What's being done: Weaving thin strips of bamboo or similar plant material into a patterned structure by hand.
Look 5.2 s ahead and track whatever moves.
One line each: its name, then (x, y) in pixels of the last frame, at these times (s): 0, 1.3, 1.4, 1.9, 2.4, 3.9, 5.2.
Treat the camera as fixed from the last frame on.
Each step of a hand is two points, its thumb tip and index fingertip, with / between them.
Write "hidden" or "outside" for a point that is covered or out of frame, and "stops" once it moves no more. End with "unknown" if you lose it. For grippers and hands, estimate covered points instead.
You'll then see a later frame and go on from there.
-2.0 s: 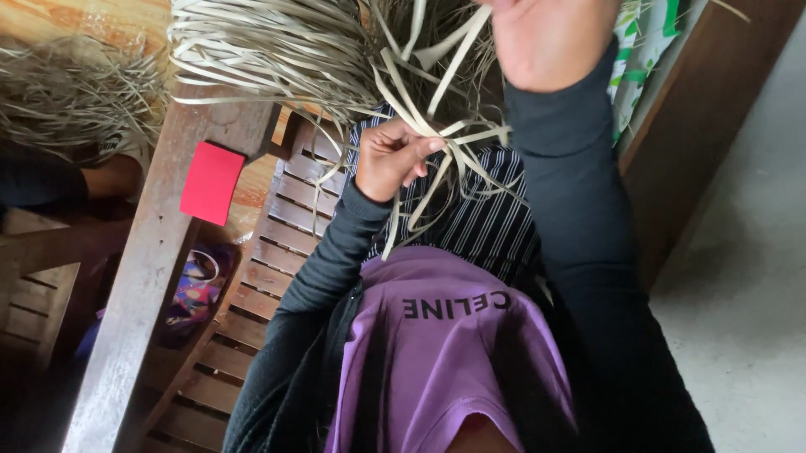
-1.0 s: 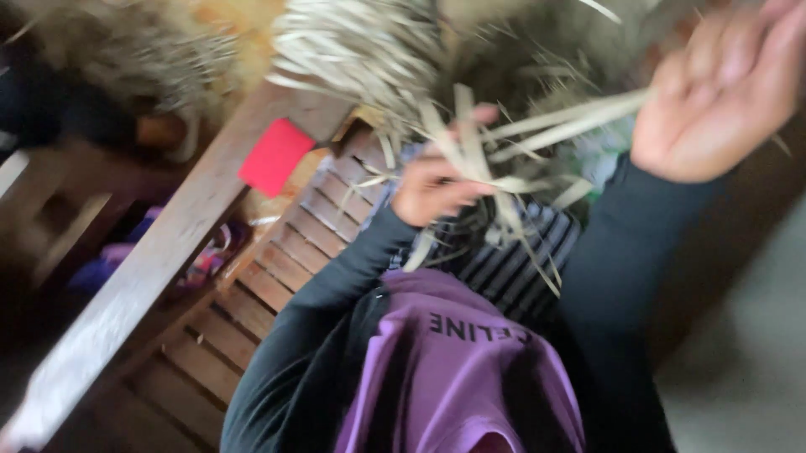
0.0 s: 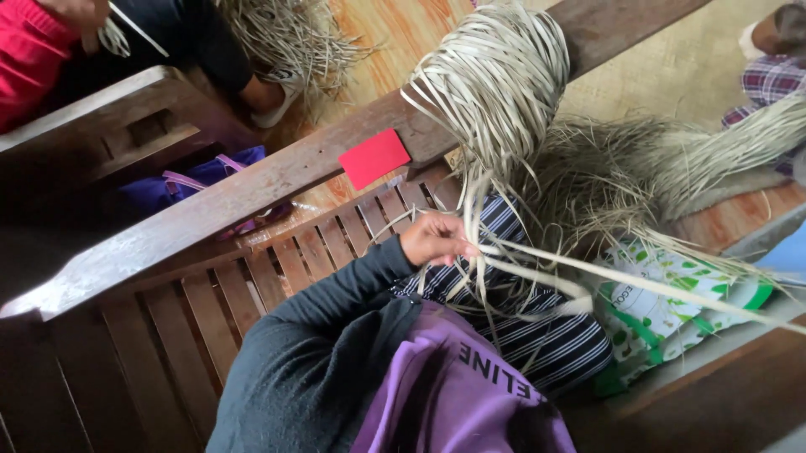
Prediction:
small weaving of pale plant strips: (476, 249) (556, 257) (561, 256) (576, 259) (568, 256) (569, 236) (505, 258)
left hand: (473, 251)/(468, 249) (552, 258)/(551, 252) (561, 254)/(562, 251) (572, 260)/(563, 256) (564, 259)/(557, 259) (562, 241)/(560, 236) (498, 265)/(504, 265)
right hand: outside/(803, 254) (672, 204)/(664, 211) (638, 219)/(635, 229) (582, 270)/(573, 273) (656, 271)/(650, 260) (592, 244)/(581, 242) (672, 209)/(664, 215)

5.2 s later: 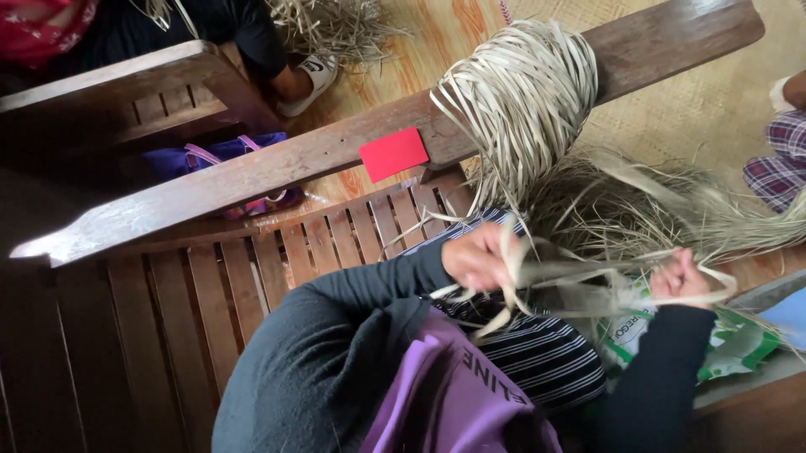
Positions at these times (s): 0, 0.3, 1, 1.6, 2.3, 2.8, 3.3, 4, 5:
small weaving of pale plant strips: (513, 274) (514, 192) (530, 197) (581, 287) (581, 288) (574, 281) (605, 286) (609, 292) (600, 289)
left hand: (507, 277)/(513, 277) (508, 199)/(512, 195) (537, 199)/(535, 204) (575, 296)/(577, 287) (569, 298)/(567, 294) (561, 285)/(562, 284) (593, 285)/(609, 281) (603, 298)/(601, 297) (605, 294)/(596, 292)
right hand: (687, 248)/(677, 254) (706, 311)/(711, 293) (727, 291)/(717, 294) (562, 291)/(573, 275) (569, 287)/(580, 280) (570, 283)/(573, 279) (607, 297)/(604, 289) (603, 286)/(597, 288) (594, 289)/(604, 286)

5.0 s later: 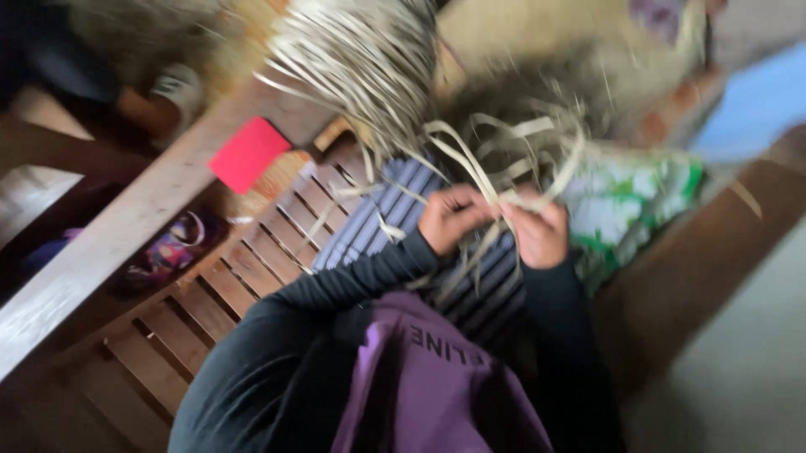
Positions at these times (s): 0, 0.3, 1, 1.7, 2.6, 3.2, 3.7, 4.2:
small weaving of pale plant strips: (500, 204) (499, 189) (498, 173) (472, 143) (474, 202) (470, 186) (476, 196) (464, 207)
left hand: (500, 209)/(494, 210) (500, 200)/(493, 203) (500, 173)/(492, 183) (471, 149)/(465, 152) (468, 204)/(476, 200) (465, 194)/(470, 197) (474, 198)/(475, 203) (465, 210)/(456, 217)
right hand: (500, 204)/(507, 198) (502, 197)/(507, 197) (538, 174)/(534, 170) (563, 114)/(557, 110) (493, 203)/(485, 191) (474, 196)/(465, 193) (478, 210)/(482, 217) (489, 198)/(484, 196)

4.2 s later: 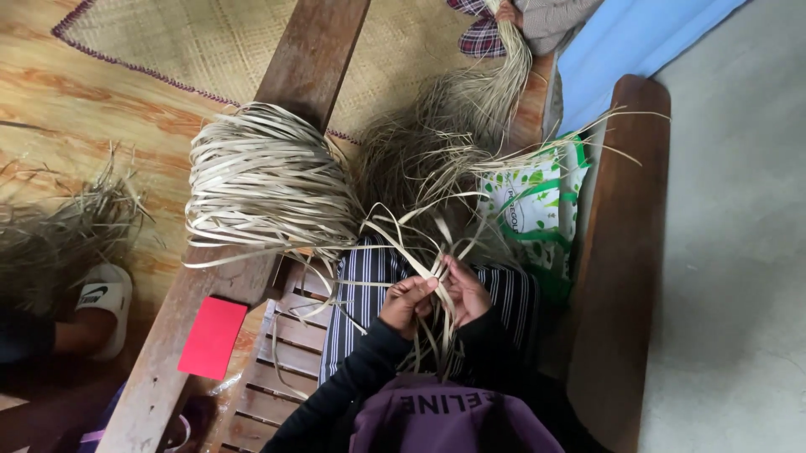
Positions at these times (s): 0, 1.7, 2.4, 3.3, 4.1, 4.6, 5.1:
small weaving of pale plant strips: (436, 277) (357, 328) (431, 276) (432, 269) (436, 280) (431, 278) (418, 257)
left hand: (438, 280)/(434, 289) (348, 331)/(337, 350) (427, 281)/(419, 289) (430, 274)/(423, 281) (439, 284)/(431, 288) (429, 284)/(420, 292) (414, 258)/(407, 267)
right hand: (451, 259)/(446, 259) (570, 46)/(614, 9) (448, 268)/(438, 262) (450, 272)/(446, 261) (438, 281)/(434, 269) (437, 280)/(439, 278) (472, 248)/(465, 249)

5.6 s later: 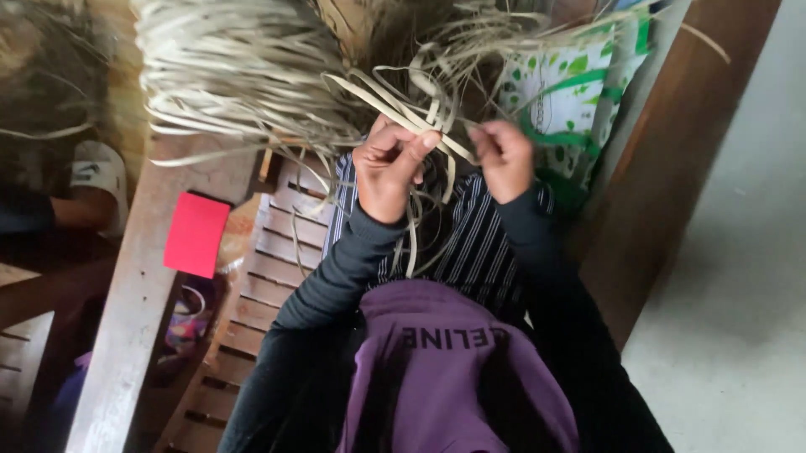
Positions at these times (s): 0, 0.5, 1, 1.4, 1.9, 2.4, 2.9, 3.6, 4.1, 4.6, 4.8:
small weaving of pale plant strips: (436, 131) (434, 157) (435, 169) (438, 174) (437, 170) (436, 170) (436, 179) (429, 175) (427, 180) (431, 187) (432, 186)
left hand: (432, 141)/(426, 150) (428, 159)/(423, 171) (432, 172)/(427, 181) (429, 179)/(422, 186) (433, 176)/(429, 181) (434, 175)/(430, 183) (438, 184)/(430, 190) (431, 179)/(425, 188) (427, 185)/(412, 198) (419, 194)/(434, 199) (424, 193)/(430, 208)
right hand: (475, 131)/(475, 129) (465, 129)/(460, 119) (445, 147)/(443, 137) (449, 158)/(447, 150) (443, 171)/(447, 157) (446, 179)/(445, 168) (444, 183)/(441, 175) (440, 192)/(434, 171) (433, 183)/(441, 177) (433, 187)/(441, 179) (434, 186)/(432, 163)

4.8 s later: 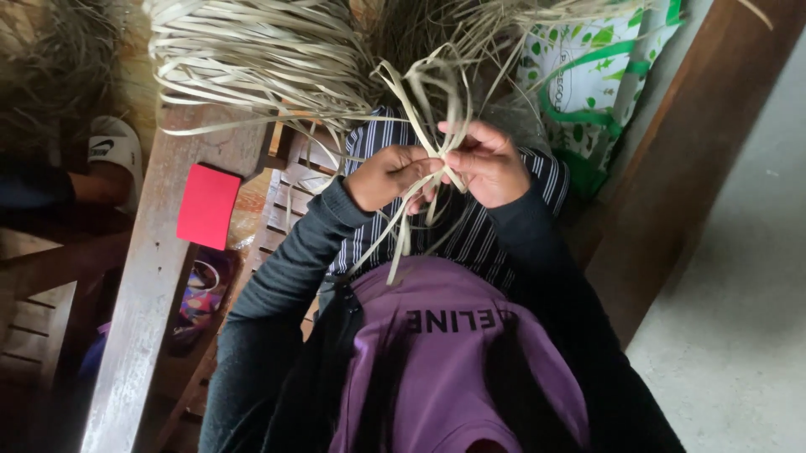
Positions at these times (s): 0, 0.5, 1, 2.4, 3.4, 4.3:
small weaving of pale plant strips: (442, 159) (493, 116) (568, 86) (551, 80) outside (554, 64)
left hand: (433, 166)/(439, 182) (499, 138)/(479, 145) (533, 79)/(539, 96) (554, 93)/(554, 97) outside (541, 80)/(536, 75)
right hand: (444, 159)/(443, 134) (505, 109)/(510, 96) (582, 91)/(589, 79) (545, 90)/(563, 83) outside (556, 63)/(572, 60)

